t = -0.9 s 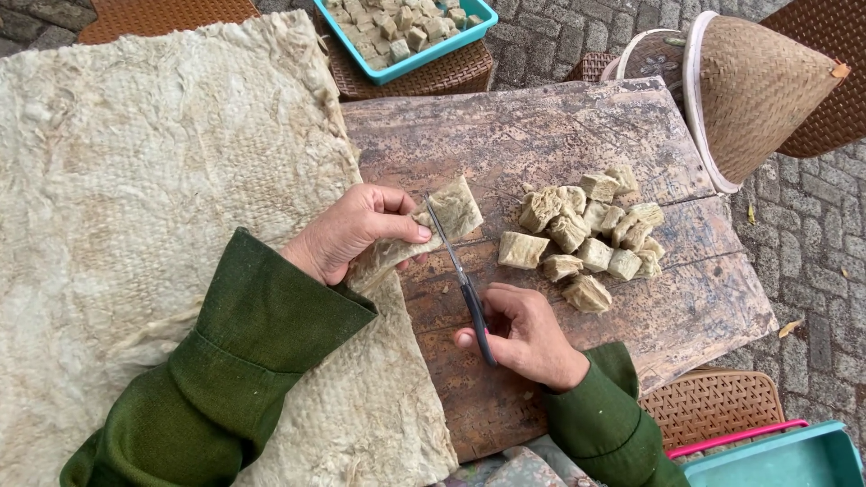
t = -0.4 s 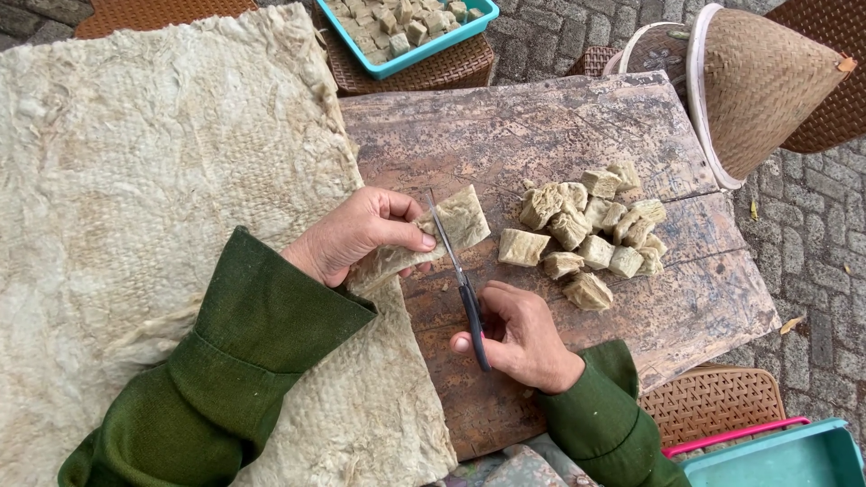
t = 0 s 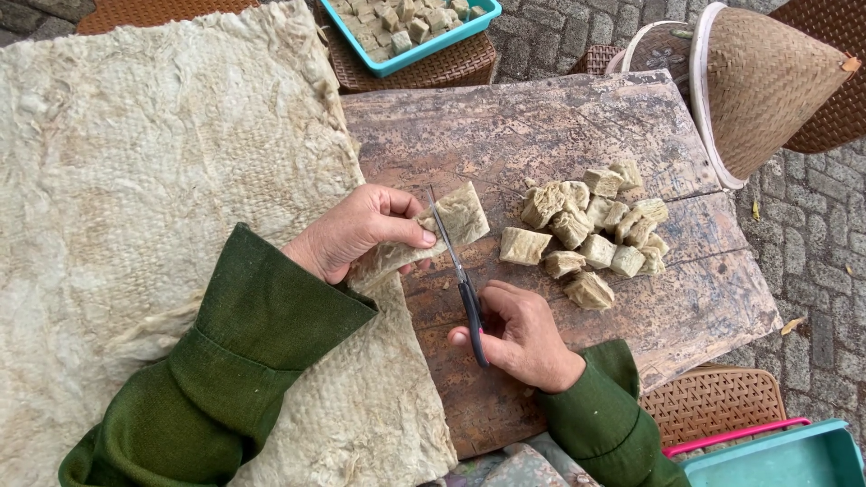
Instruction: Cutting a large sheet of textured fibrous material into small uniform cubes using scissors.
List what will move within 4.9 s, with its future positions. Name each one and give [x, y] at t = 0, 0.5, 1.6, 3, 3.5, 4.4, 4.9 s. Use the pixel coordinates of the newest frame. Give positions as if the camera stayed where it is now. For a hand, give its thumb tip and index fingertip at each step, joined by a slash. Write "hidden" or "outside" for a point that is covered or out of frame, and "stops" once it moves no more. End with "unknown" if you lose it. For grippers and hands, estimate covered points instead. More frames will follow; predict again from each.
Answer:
beige fibrous strip: [398, 256] [400, 262] [397, 263] [399, 273] stops
beige fibrous cube: [463, 215] [467, 223] [463, 224] [466, 235] [464, 228] [465, 230] [500, 198]
left hand: [429, 241]/[426, 242] [431, 249]/[420, 244] [430, 254]/[422, 250] [430, 268]/[434, 261] stops

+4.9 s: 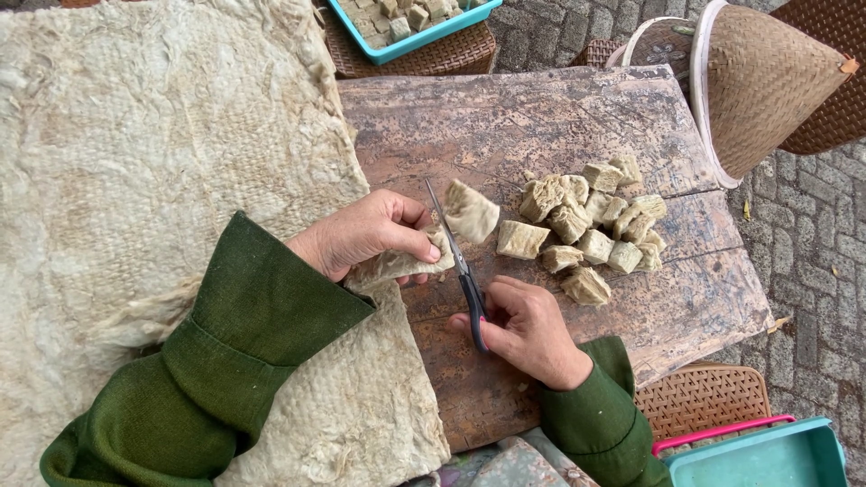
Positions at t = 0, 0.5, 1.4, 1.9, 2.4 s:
beige fibrous strip: [399, 265] [409, 259] [399, 201] [411, 231] [412, 233]
left hand: [433, 256]/[437, 253] [400, 284]/[423, 237] [415, 191]/[425, 187] [434, 225]/[435, 225] [435, 227]/[440, 227]

